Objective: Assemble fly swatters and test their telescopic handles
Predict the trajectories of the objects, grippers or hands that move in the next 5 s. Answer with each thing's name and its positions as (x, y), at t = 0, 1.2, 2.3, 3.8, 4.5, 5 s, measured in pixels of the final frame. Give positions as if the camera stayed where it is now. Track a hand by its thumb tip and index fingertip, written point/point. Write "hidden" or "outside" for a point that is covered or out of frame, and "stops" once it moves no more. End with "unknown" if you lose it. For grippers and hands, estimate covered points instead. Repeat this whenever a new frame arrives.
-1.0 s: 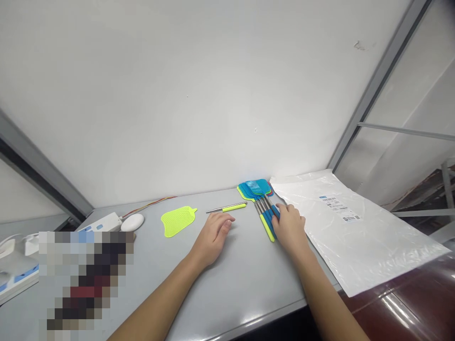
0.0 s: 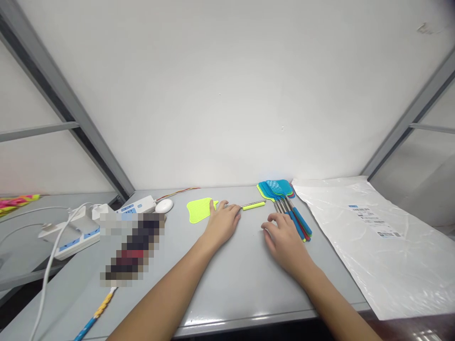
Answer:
telescopic metal handle with yellow grip: (247, 207) (246, 214) (257, 224) (250, 217) (241, 219) (237, 216)
left hand: (240, 215)/(243, 211) (229, 217)/(236, 218) (245, 213)/(236, 223) (231, 198)/(240, 205) (229, 199)/(234, 205) (232, 200)/(237, 208)
right hand: (268, 231)/(262, 230) (253, 225)/(247, 227) (265, 232)/(262, 232) (259, 234)/(256, 226) (246, 231)/(245, 238) (243, 225)/(243, 237)

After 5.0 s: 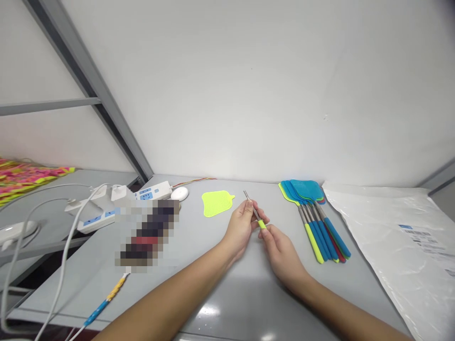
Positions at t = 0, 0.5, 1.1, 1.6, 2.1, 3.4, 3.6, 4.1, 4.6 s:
neon yellow fly swatter head: (217, 203) (217, 203) (217, 203) (217, 203) (217, 203) (218, 199) (217, 201) (217, 205) (226, 207)
telescopic metal handle with yellow grip: (261, 223) (253, 216) (247, 211) (248, 213) (259, 215) (265, 216) (263, 222) (260, 230) (267, 223)
left hand: (254, 200)/(258, 209) (241, 194)/(247, 201) (234, 191)/(239, 197) (242, 194)/(247, 199) (258, 204)/(264, 210) (239, 202)/(235, 192) (232, 210)/(233, 201) (230, 220)/(235, 212) (233, 220)/(242, 210)
right hand: (264, 231)/(262, 242) (260, 228)/(255, 231) (263, 230)/(271, 246) (258, 234)/(259, 248) unknown

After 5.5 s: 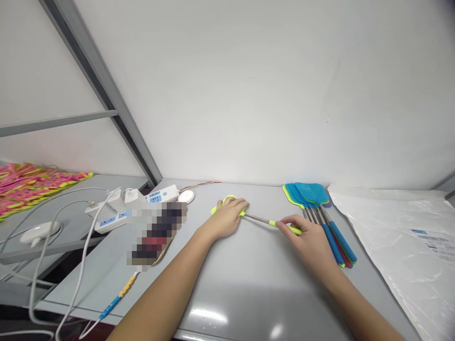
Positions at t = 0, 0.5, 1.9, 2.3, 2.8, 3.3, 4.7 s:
neon yellow fly swatter head: (228, 205) (232, 206) (231, 191) (235, 167) (228, 179) (233, 180) (240, 175)
telescopic metal handle with yellow grip: (273, 224) (273, 225) (273, 219) (275, 212) (260, 232) (265, 231) (260, 241)
left hand: (237, 215)/(251, 207) (239, 218)/(244, 195) (240, 203)/(249, 189) (226, 188)/(232, 185) (234, 187)/(243, 188) (242, 191)/(251, 195) (250, 197)/(260, 206)
right hand: (280, 223)/(281, 227) (278, 224)/(280, 228) (278, 222)/(281, 227) (285, 223)/(281, 216) (263, 245)/(254, 233) (268, 241)/(257, 232) (258, 250)/(252, 250)

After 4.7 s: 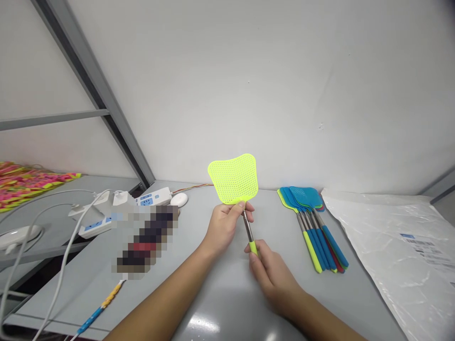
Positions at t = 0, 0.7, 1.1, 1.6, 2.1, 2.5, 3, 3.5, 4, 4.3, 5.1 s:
neon yellow fly swatter head: (234, 179) (223, 184) (225, 187) (225, 186) (235, 184) (233, 186) (223, 179) (216, 178) (236, 173) (214, 173) (215, 166)
telescopic metal handle with yellow grip: (253, 246) (250, 241) (252, 238) (253, 238) (255, 232) (255, 233) (255, 239) (254, 237) (261, 246) (260, 240) (262, 235)
left hand: (244, 202)/(253, 210) (229, 194)/(242, 205) (235, 199)/(245, 210) (235, 199)/(246, 212) (244, 206)/(253, 213) (244, 206)/(250, 209) (235, 198)/(241, 201) (233, 199)/(239, 203) (253, 211)/(259, 217) (239, 202)/(245, 207) (249, 208)/(255, 215)
right hand: (251, 255)/(245, 256) (251, 250)/(244, 244) (254, 245)/(247, 245) (254, 244)/(247, 243) (254, 237)/(246, 239) (254, 238)/(255, 251) (255, 245)/(264, 260) (258, 247)/(269, 256) (256, 243)/(270, 256) (258, 239)/(270, 257) (261, 232)/(265, 249)

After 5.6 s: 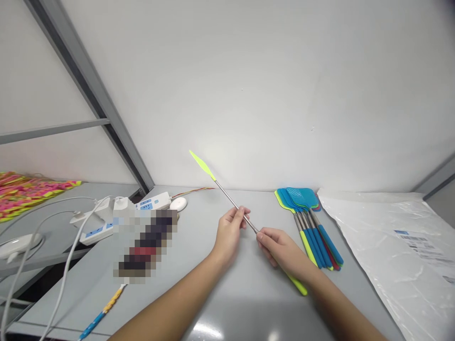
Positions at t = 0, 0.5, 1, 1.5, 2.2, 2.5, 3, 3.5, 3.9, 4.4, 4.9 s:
neon yellow fly swatter head: (203, 165) (183, 155) (189, 148) (165, 152) (147, 150) (133, 154) (113, 192) (115, 179) (121, 178) (139, 164) (127, 172)
telescopic metal handle with yellow grip: (258, 233) (251, 233) (252, 227) (247, 229) (255, 226) (258, 225) (253, 219) (247, 213) (243, 212) (236, 205) (228, 200)
left hand: (243, 208)/(250, 214) (224, 196)/(231, 203) (245, 209)/(253, 222) (224, 201)/(233, 211) (242, 211)/(252, 222) (220, 199)/(231, 207) (261, 216)/(267, 220) (253, 211)/(260, 217) (256, 212)/(265, 218) (248, 204)/(256, 209) (241, 199)/(246, 202)
right hand: (259, 234)/(265, 251) (257, 240)/(267, 257) (260, 235)/(270, 252) (261, 244)/(271, 260) (267, 237)/(272, 246) (274, 236)/(282, 245) (284, 226)/(289, 231) (307, 227)/(311, 232) (300, 227)/(302, 231) (309, 226)/(311, 229) (319, 222)/(317, 222)

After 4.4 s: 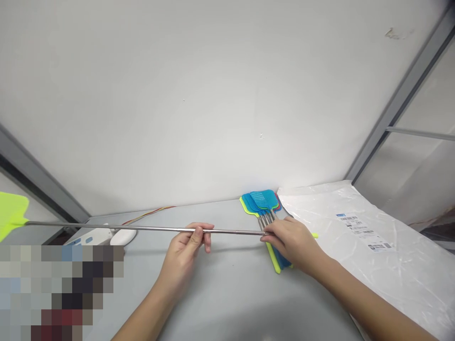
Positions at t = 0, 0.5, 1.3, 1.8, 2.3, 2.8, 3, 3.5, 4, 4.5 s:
neon yellow fly swatter head: (9, 212) outside outside outside outside outside outside outside outside outside
telescopic metal handle with yellow grip: (186, 230) (177, 226) (194, 225) (197, 222) (194, 222) (194, 227) (180, 235) (175, 246) (176, 246) (172, 247)
left hand: (200, 227)/(211, 229) (191, 222)/(200, 223) (187, 221)/(202, 221) (186, 219)/(198, 221) (187, 220)/(197, 220) (196, 225)/(202, 224) (212, 233)/(216, 229) (229, 240)/(233, 235) (223, 239)/(227, 234) (227, 239)/(229, 239)
right hand: (265, 235)/(268, 236) (274, 227)/(274, 227) (281, 221)/(279, 219) (281, 219)/(276, 215) (282, 219)/(277, 215) (282, 222)/(276, 218) (278, 226)/(272, 222) (269, 234)/(262, 231) (276, 228)/(273, 224) (271, 235)/(268, 231)

